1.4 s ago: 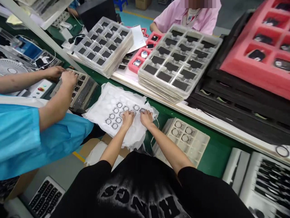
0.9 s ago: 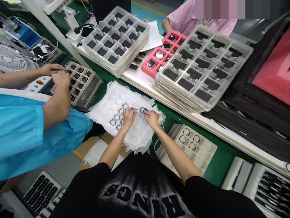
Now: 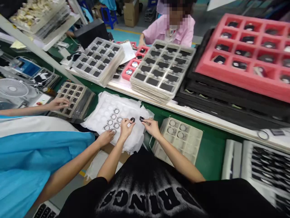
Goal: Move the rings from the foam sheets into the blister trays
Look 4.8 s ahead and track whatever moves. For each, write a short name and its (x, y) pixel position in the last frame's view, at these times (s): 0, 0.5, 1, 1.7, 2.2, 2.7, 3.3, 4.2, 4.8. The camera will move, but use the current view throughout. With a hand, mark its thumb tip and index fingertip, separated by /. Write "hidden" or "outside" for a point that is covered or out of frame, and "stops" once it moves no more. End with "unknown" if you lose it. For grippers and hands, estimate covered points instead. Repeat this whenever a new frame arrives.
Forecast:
black ring: (132, 120) (169, 137) stops
black ring: (142, 119) (179, 142) stops
black ring: (131, 121) (147, 132) (166, 143) stops
black ring: (141, 120) (159, 135) (179, 151) hidden hidden hidden hidden hidden (176, 150)
black ring: (116, 125) (116, 125) (116, 125) (116, 125) (116, 125) (110, 124) (109, 123) (119, 134) (164, 153)
black ring: (120, 120) (120, 120) (120, 120) (120, 120) (120, 120) (119, 122) (113, 120) (124, 114) (174, 159)
black ring: (116, 111) (116, 111) (116, 111) (116, 111) (116, 111) (116, 111) (116, 111) (125, 115) (154, 139)
black ring: (110, 122) (110, 122) (110, 122) (110, 122) (110, 122) (111, 123) (109, 124) (119, 135) hidden
black ring: (113, 116) (113, 116) (113, 116) (113, 116) (113, 116) (113, 116) (110, 123) (120, 133) hidden
left hand: (134, 123)/(133, 124) (169, 140)/(167, 141) (167, 147)/(166, 148) (130, 133)/(130, 128) (116, 131)/(117, 130) (112, 126)/(112, 126) (109, 126)/(109, 125) (119, 137)/(119, 137) (163, 156)/(164, 156)
right hand: (142, 122)/(141, 122) (182, 147)/(177, 145) (180, 155)/(176, 153) (172, 155)/(167, 149) (128, 128)/(125, 127) (119, 123)/(120, 125) (113, 120)/(114, 120) (126, 116)/(125, 116) (179, 165)/(175, 163)

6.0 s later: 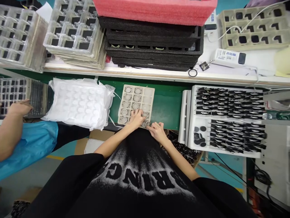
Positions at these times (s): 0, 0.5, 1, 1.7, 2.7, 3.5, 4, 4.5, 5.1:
black ring: hidden hidden hidden hidden (96, 102) (98, 100) (146, 99) (148, 89) (146, 93)
black ring: hidden hidden hidden hidden hidden (96, 102) hidden hidden (145, 97)
left hand: (145, 119)/(144, 119) (144, 126)/(142, 127) (142, 127)/(143, 127) (117, 123)/(119, 121) (99, 107)/(100, 105) (99, 100)/(100, 101) (146, 102)/(145, 103) (145, 92)/(149, 93) (149, 94)/(150, 88)
right hand: (149, 128)/(146, 127) (149, 112)/(149, 112) (147, 112)/(148, 110) (149, 113)/(152, 110) (148, 113)/(151, 109) (148, 111)/(150, 108) stops

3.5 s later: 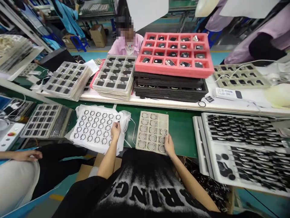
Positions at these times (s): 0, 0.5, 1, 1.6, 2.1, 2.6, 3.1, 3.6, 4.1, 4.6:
clear blister tray with black pads: (116, 73) (116, 73) (116, 73) (116, 73) (116, 73) (116, 73) (116, 73) (113, 75) (111, 74) (93, 49)
black ring: (118, 123) (163, 124) (164, 115) (161, 118) stops
black ring: (116, 125) hidden hidden (162, 122) (163, 121) (165, 126) stops
left hand: (119, 123)/(120, 124) (164, 127)/(163, 128) (163, 118)/(165, 118) (166, 120)/(166, 114) (164, 121)/(164, 121) (167, 129)/(165, 128) (132, 97)/(127, 92) (124, 91)/(123, 92) (122, 86)/(121, 89) (115, 81)/(112, 83)
right hand: (166, 136)/(166, 133) (166, 135)/(166, 131) (166, 135)/(165, 130) (166, 135)/(165, 131) (166, 135)/(166, 131) (167, 137)/(167, 132) (167, 137)/(166, 133) (155, 131)/(153, 125) (121, 98)/(126, 87) (126, 97)/(127, 88)

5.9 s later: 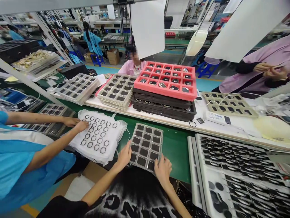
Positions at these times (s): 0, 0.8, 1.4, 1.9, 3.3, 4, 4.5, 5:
black ring: (103, 150) (103, 150) (104, 152) (96, 150) (141, 127) stops
black ring: (106, 143) (106, 143) (108, 145) (106, 143) (148, 130) stops
black ring: hidden (97, 149) (97, 149) (98, 149) hidden (139, 133) stops
black ring: hidden hidden hidden (108, 143) hidden (148, 136) stops
left hand: (130, 148)/(131, 141) (118, 149)/(118, 146) (107, 155)/(107, 155) (99, 151)/(100, 152) (139, 128)/(140, 129) (138, 135)/(138, 137) (128, 134)/(129, 131) unknown
right hand: (157, 159)/(161, 153) (143, 151)/(146, 143) (111, 146)/(111, 147) (106, 144)/(107, 145) (148, 130)/(148, 132) (147, 139)/(147, 139) (142, 141)/(143, 135) (119, 131)/(116, 129)

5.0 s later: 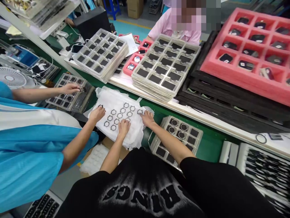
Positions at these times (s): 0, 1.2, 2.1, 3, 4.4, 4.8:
black ring: hidden (132, 128) (168, 135) stops
black ring: (140, 112) (137, 111) (178, 140) stops
black ring: (130, 114) (132, 129) hidden (165, 144) stops
black ring: (132, 108) (136, 111) hidden (177, 152) hidden hidden
black ring: hidden hidden (122, 120) (122, 120) (107, 117) (109, 119)
black ring: hidden hidden hidden (116, 115) (108, 118) (110, 119)
right hand: (144, 119)/(140, 115) (137, 113)/(136, 113) (178, 145)/(176, 144) (177, 156)/(174, 151) (127, 108)/(128, 110) (128, 108)/(128, 109)

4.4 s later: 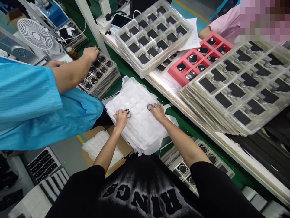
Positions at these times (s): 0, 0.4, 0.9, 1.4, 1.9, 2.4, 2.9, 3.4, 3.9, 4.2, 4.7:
black ring: (127, 113) (129, 114) (132, 113) (181, 174) (178, 172) stops
black ring: (150, 107) (151, 109) (178, 168) (184, 179) stops
black ring: (150, 106) (152, 108) (181, 171) (189, 183) (197, 194) (195, 193) stops
black ring: (129, 115) (129, 115) (132, 114) (152, 135) (177, 159) (206, 188) (202, 187) stops
black ring: (127, 111) (128, 113) (130, 111) hidden hidden hidden (211, 179) (208, 178) stops
left hand: (128, 114)/(128, 114) (130, 118)/(129, 118) (133, 116)/(131, 115) (176, 175)/(176, 174) (179, 175)/(177, 175) (206, 193)/(202, 191) (216, 189)/(210, 183) (208, 186)/(206, 179) (180, 164)/(176, 153) (184, 166)/(181, 157) (178, 159)/(176, 153)
right hand: (151, 110)/(150, 111) (153, 110)/(152, 111) (183, 175)/(179, 172) (187, 188)/(183, 186) (200, 204)/(195, 197) (212, 216)/(205, 204) (222, 217)/(212, 205) (212, 196)/(216, 186) (221, 198)/(212, 179) (220, 195)/(212, 178) (210, 188)/(213, 179)

